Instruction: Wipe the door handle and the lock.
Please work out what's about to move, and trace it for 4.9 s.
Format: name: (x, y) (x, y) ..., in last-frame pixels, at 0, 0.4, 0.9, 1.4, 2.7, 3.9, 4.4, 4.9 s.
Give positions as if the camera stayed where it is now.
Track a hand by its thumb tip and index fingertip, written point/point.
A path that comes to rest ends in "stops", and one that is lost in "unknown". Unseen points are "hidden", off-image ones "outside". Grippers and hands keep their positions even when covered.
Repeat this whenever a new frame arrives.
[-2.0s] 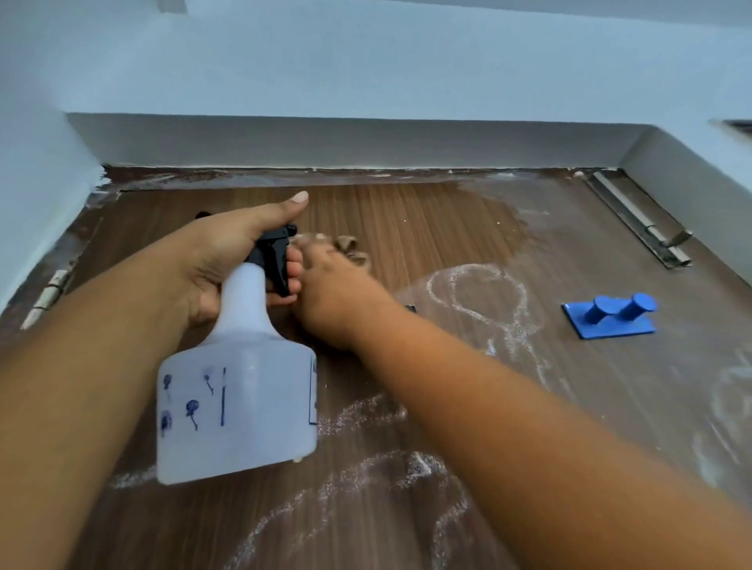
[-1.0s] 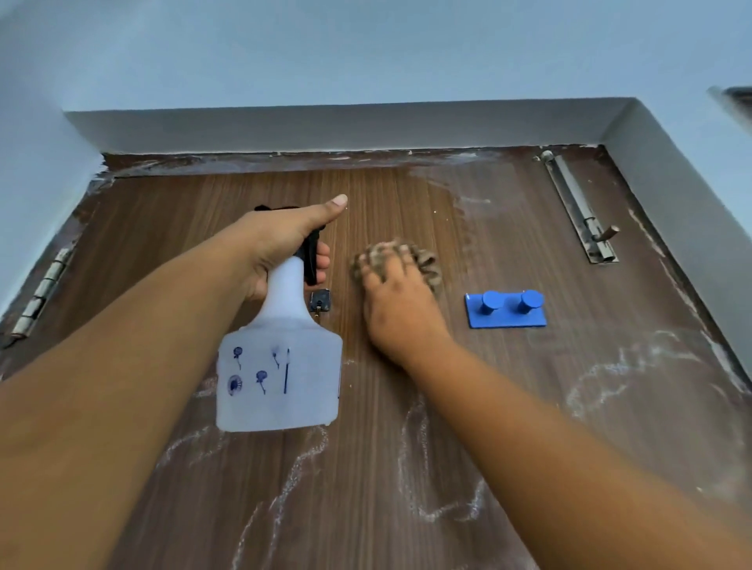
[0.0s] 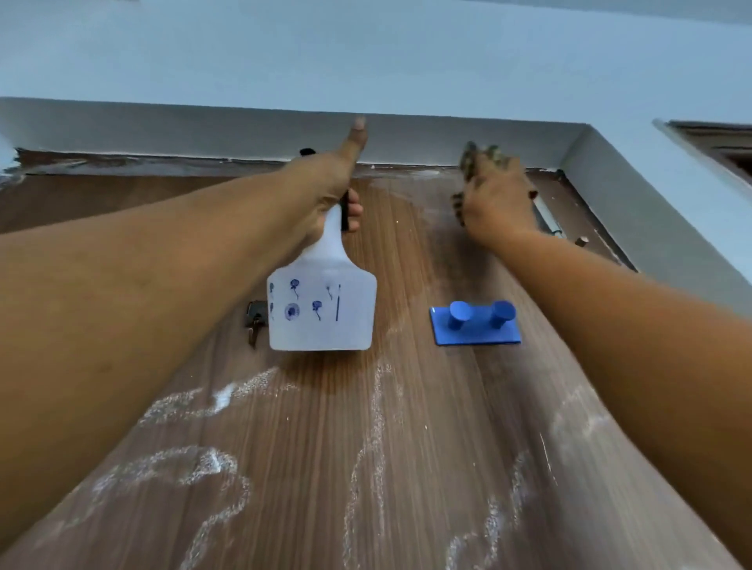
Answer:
white spray bottle with black trigger: (323, 286) (353, 258) (385, 268) (271, 302) (302, 329) (456, 316) (443, 357) (460, 385)
brown checked cloth: (477, 170) (512, 195) (493, 182) (341, 237) (457, 257) (626, 322) (551, 279) (488, 205)
left hand: (368, 114)/(370, 181) (477, 148)/(426, 207) (478, 163)/(445, 218) (341, 177)/(337, 236) (352, 168)/(358, 240) (552, 134)/(511, 186) (550, 163)/(499, 218) (542, 182)/(507, 226)
right hand: (477, 181)/(479, 153) (516, 184)/(501, 181) (500, 180)/(494, 181) (320, 214)/(313, 206) (429, 230)/(442, 222) (618, 341)/(597, 309) (539, 294)/(524, 260) (496, 210)/(493, 191)

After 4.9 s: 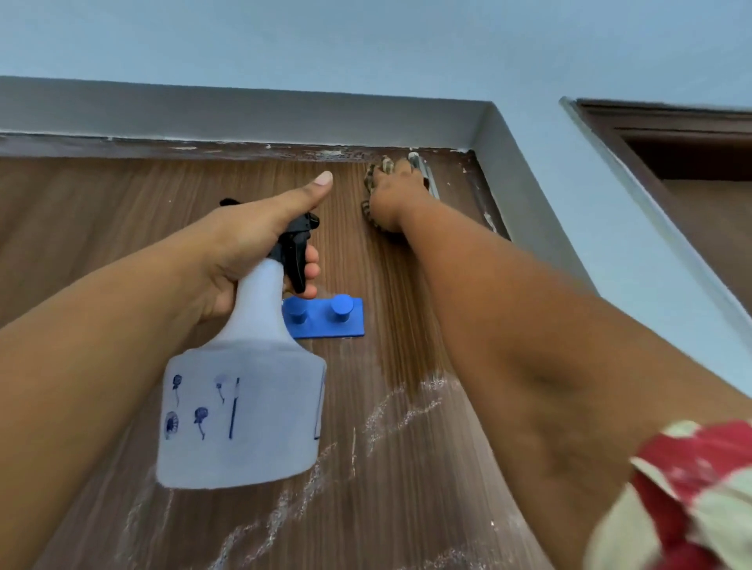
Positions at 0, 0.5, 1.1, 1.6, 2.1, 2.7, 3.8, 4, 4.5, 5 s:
white spray bottle with black trigger: (248, 382) (254, 318) (400, 268) (407, 279) (376, 311) (395, 328) (402, 334) (410, 336) (413, 339) (406, 338)
brown checked cloth: (378, 188) (429, 292) (500, 292) (505, 298) (500, 273) (454, 180) (459, 217) (455, 206) (446, 172) (477, 255)
left hand: (335, 173)/(328, 216) (350, 150)/(331, 185) (486, 173)/(468, 188) (523, 167)/(460, 188) (437, 194)/(416, 219) (437, 222)/(422, 247) (437, 208)/(417, 232) (437, 212)/(418, 237) (438, 217)/(419, 244) (443, 218)/(420, 243)
right hand: (381, 193)/(386, 173) (423, 317)/(413, 279) (486, 321)/(485, 273) (494, 328)/(488, 279) (479, 287)/(474, 250) (449, 194)/(438, 167) (454, 217)/(440, 194) (456, 212)/(435, 183) (446, 182)/(433, 147) (481, 271)/(447, 240)

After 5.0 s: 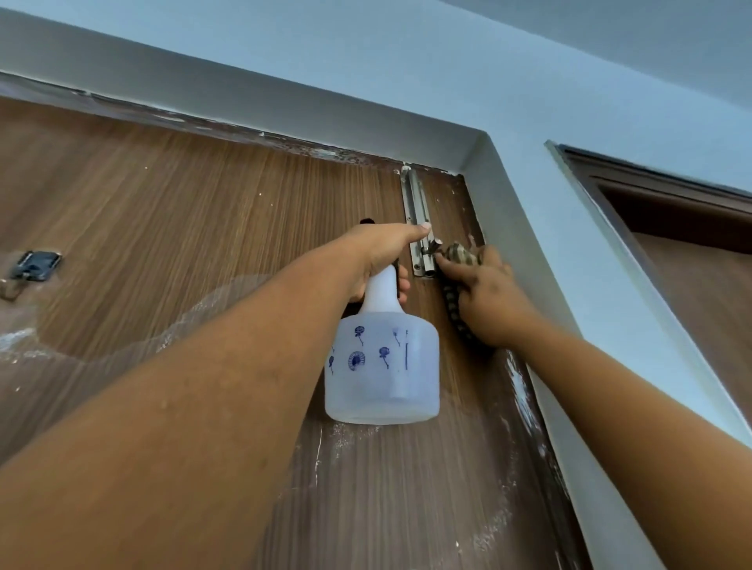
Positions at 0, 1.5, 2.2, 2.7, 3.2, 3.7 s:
white spray bottle with black trigger: (382, 344) (375, 312) (349, 331) (373, 326) (361, 327) (351, 339)
brown checked cloth: (461, 270) (468, 306) (474, 266) (406, 216) (402, 254) (467, 367)
left hand: (436, 226)/(408, 251) (438, 221)/(428, 233) (389, 213)/(380, 236) (379, 208)/(376, 230) (383, 209)/(380, 234) (391, 218)/(382, 235)
right hand: (463, 286)/(433, 252) (460, 334)/(442, 282) (403, 261)/(411, 252) (391, 201)/(394, 178) (382, 233)/(395, 199) (436, 302)/(453, 313)

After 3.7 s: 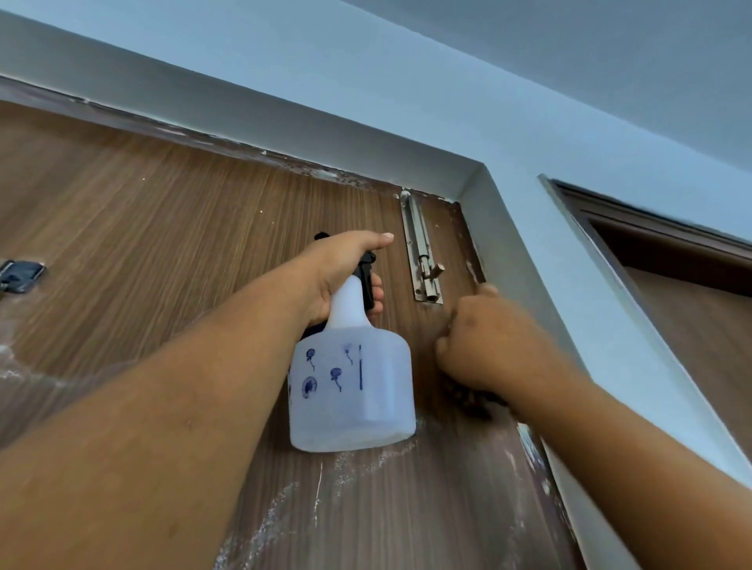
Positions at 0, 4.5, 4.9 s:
white spray bottle with black trigger: (350, 364) (359, 327) (346, 339)
brown checked cloth: (470, 397) hidden (404, 180)
brown wooden door with slide bolt and blue hooks: (276, 435) hidden (234, 425)
left hand: (397, 243)/(384, 259) (417, 205)/(396, 226) (415, 217)/(395, 239)

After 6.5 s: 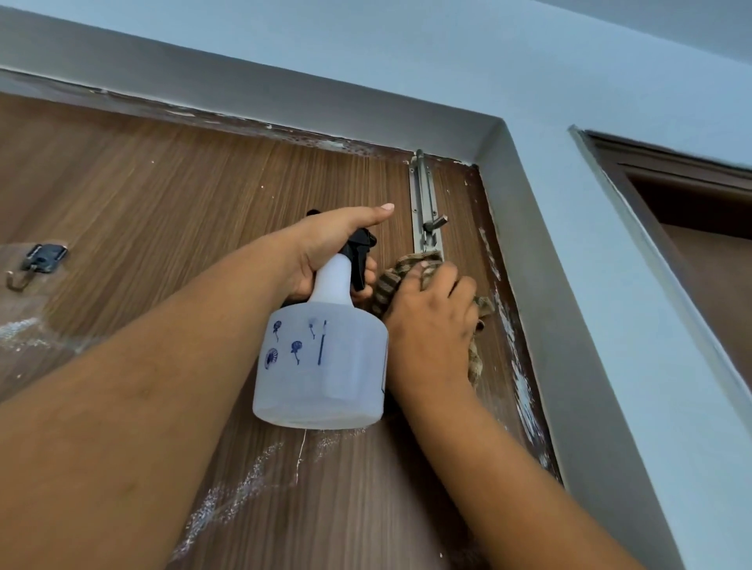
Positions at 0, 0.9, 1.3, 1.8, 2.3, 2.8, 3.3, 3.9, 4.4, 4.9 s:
white spray bottle with black trigger: (324, 338) (339, 337) (339, 327) (331, 318) (326, 343) (319, 364) outside outside (11, 565) (39, 550)
brown checked cloth: (414, 282) (440, 247) (527, 185) (411, 153) (451, 235) (418, 341) (405, 348) (321, 375) (359, 278) (334, 338)
brown wooden door with slide bolt and blue hooks: (247, 429) (247, 429) (231, 443) (245, 419) (244, 431) (212, 459) stops
left hand: (398, 216)/(377, 252) (394, 226)/(375, 250) (399, 213)/(380, 237) (398, 206)/(380, 233) (403, 228)/(380, 248) (390, 215)/(372, 238) (233, 287)/(199, 340) (220, 320)/(194, 357) (197, 316)/(184, 344) (193, 329)/(164, 368)
right hand: (410, 306)/(422, 285) (426, 224)/(443, 221) (498, 162)/(530, 182) (423, 144)/(430, 93) (462, 231)/(464, 227) (389, 397)/(382, 350) (354, 356)/(375, 324) (263, 440)/(269, 372) (335, 309)/(325, 265) (290, 353)/(304, 311)

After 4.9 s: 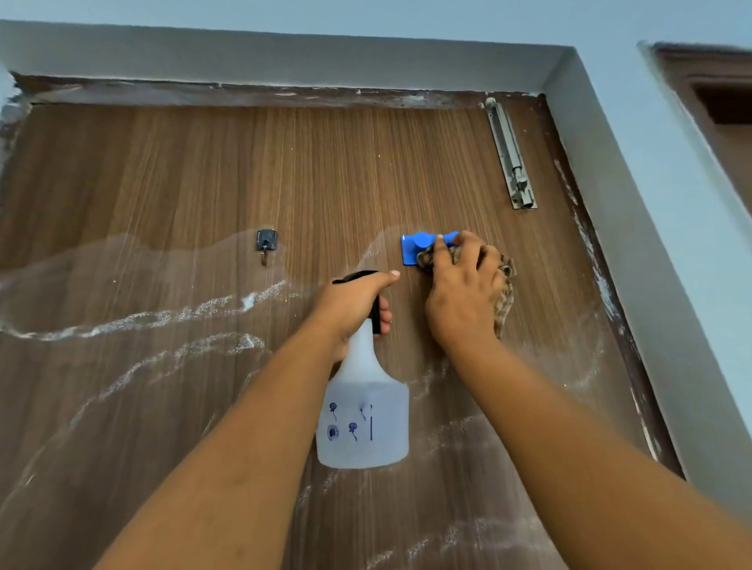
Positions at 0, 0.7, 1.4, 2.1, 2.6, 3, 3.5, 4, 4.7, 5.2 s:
white spray bottle with black trigger: (362, 396) (368, 388) (376, 394) (368, 391) (369, 390) (337, 373) (298, 399) (336, 401) (365, 422) (391, 409)
brown checked cloth: (472, 268) (457, 212) (440, 264) (486, 268) (435, 279) (438, 248) (374, 269) (394, 284) (424, 290) (480, 276)
left hand: (397, 274)/(389, 299) (394, 274)/(389, 295) (397, 272)/(393, 294) (393, 275)/(390, 293) (393, 273)/(392, 297) (365, 233)/(363, 259) (333, 257)/(329, 283) (368, 263)/(365, 286) (397, 277)/(392, 303) (426, 262)/(419, 290)
right hand: (444, 282)/(443, 252) (451, 224)/(461, 209) (432, 287)/(435, 254) (488, 274)/(493, 245) (423, 305)/(425, 273) (382, 227)/(391, 221) (367, 305)/(364, 270) (374, 319)/(379, 289) (394, 312)/(394, 287) (482, 287)/(471, 265)

